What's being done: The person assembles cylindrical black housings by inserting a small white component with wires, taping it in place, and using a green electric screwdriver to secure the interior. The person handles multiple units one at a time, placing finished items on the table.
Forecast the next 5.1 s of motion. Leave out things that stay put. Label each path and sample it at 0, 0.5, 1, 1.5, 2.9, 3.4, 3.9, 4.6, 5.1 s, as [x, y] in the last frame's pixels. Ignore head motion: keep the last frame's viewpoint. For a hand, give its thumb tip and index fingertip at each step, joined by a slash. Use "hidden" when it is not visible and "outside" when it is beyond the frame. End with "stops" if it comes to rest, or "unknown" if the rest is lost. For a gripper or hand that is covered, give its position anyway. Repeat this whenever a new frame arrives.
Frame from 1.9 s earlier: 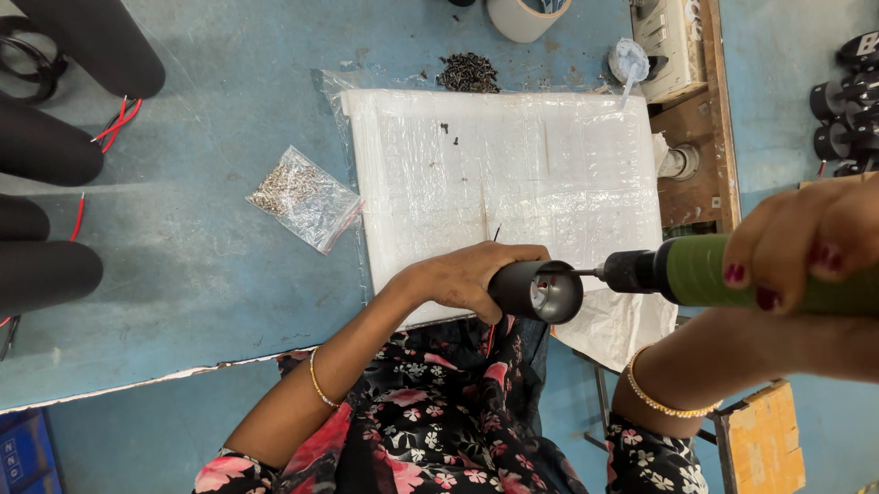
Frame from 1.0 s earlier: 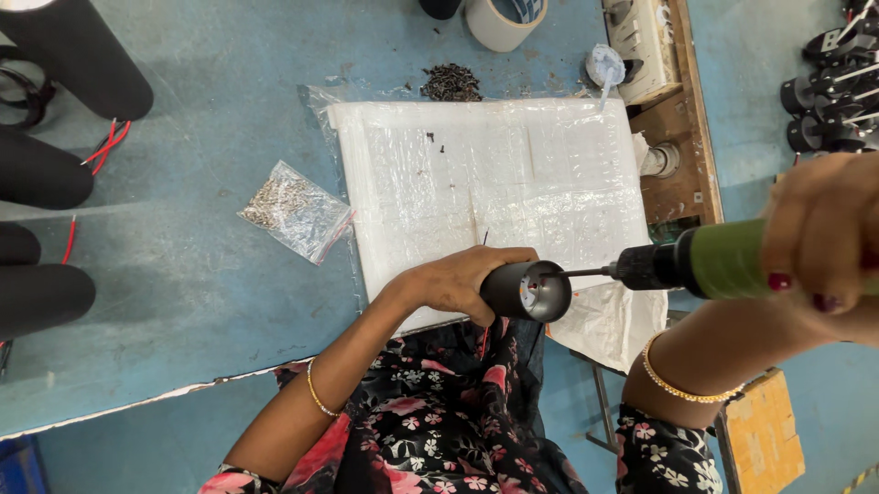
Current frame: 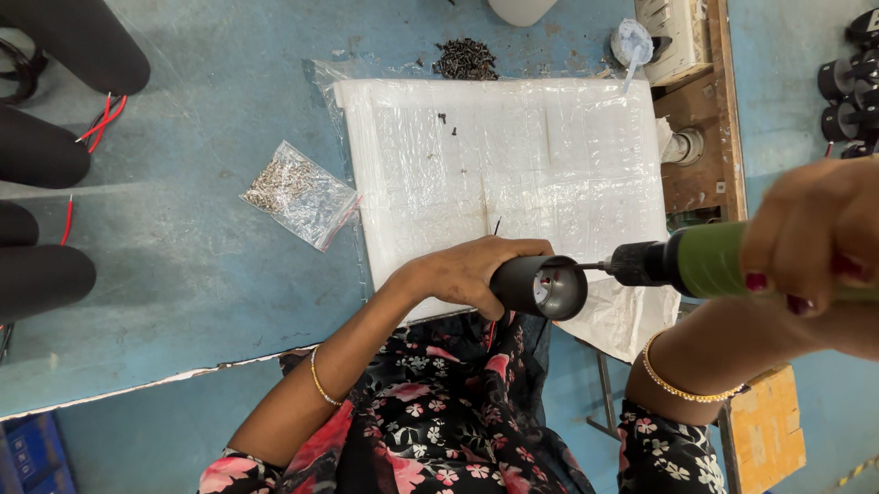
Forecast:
black cylindrical housing with wires: [536, 285] [537, 288] [536, 284] [526, 299] [508, 314] [519, 318] [509, 312] [520, 304] [518, 300]
green electric screwdriver: [728, 259] [715, 265] [723, 264] [816, 244] hidden [840, 152] stops
small white plastic component: hidden hidden hidden [531, 298] hidden [542, 325] hidden hidden [497, 179]
left hand: [492, 324]/[546, 278] [495, 323]/[549, 280] [494, 322]/[546, 278] [489, 332]/[546, 290] [481, 339]/[510, 317] [481, 348]/[543, 296] [482, 338]/[529, 301] [479, 335]/[541, 298] [476, 330]/[537, 297]
right hand: [786, 250]/[854, 277] [796, 273]/[843, 280] [846, 240]/[808, 225] outside [556, 341]/[544, 319] [578, 348]/[569, 317] [543, 343]/[532, 318] [536, 172]/[545, 160] outside

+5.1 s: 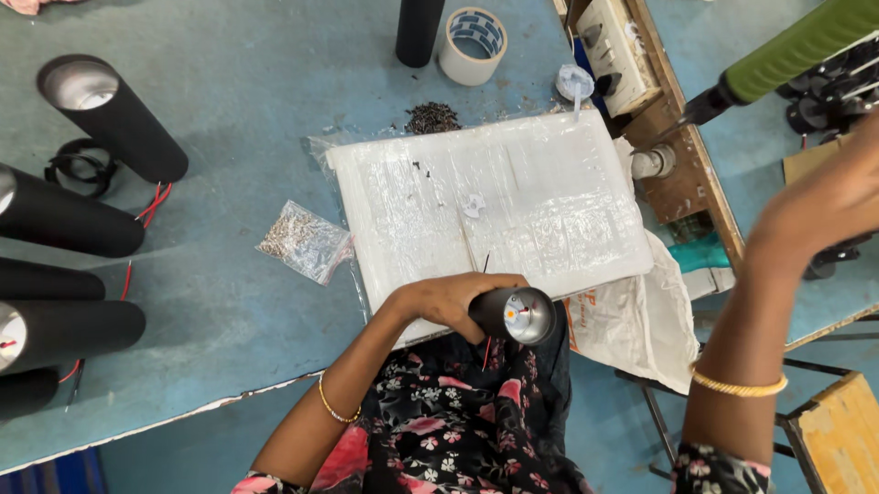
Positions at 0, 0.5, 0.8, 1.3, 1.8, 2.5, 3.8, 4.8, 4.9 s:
black cylindrical housing with wires: [511, 313] [508, 309] [507, 311] [511, 314] [515, 315] [511, 313] [458, 245] [466, 269] [462, 278]
green electric screwdriver: [783, 58] [730, 162] [726, 260] [704, 255] [703, 253] [719, 251] [739, 136] stops
left hand: [475, 346]/[529, 308] [475, 343]/[529, 300] [474, 344]/[527, 306] [475, 345]/[534, 306] [477, 347]/[536, 306] [476, 345]/[533, 306] [435, 249]/[472, 211] [449, 264]/[476, 233] [466, 291]/[478, 240]
right hand: [827, 112]/[865, 74] [859, 108]/[811, 73] [852, 226]/[833, 244] [795, 247]/[733, 197] [833, 256]/[722, 203] [806, 249]/[709, 213] [506, 304]/[523, 290] [511, 321]/[524, 306] [514, 328]/[522, 310]

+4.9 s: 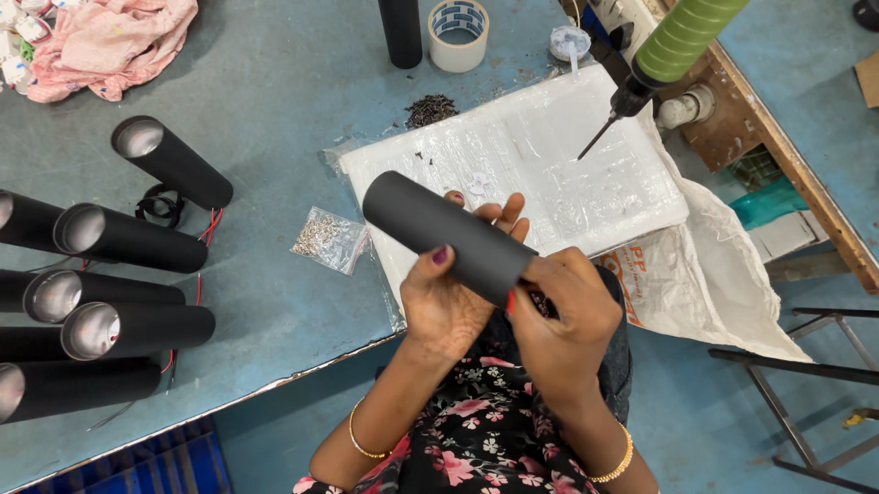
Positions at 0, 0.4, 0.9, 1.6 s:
black cylindrical housing with wires: [450, 239] [503, 319] [559, 344] [551, 347]
left hand: [450, 247]/[460, 201] [539, 342]/[518, 274] [553, 354]/[556, 292] [540, 359]/[548, 299]
right hand: [514, 282]/[516, 261] [556, 302]/[554, 288] [551, 299]/[544, 291] [540, 298]/[532, 288]

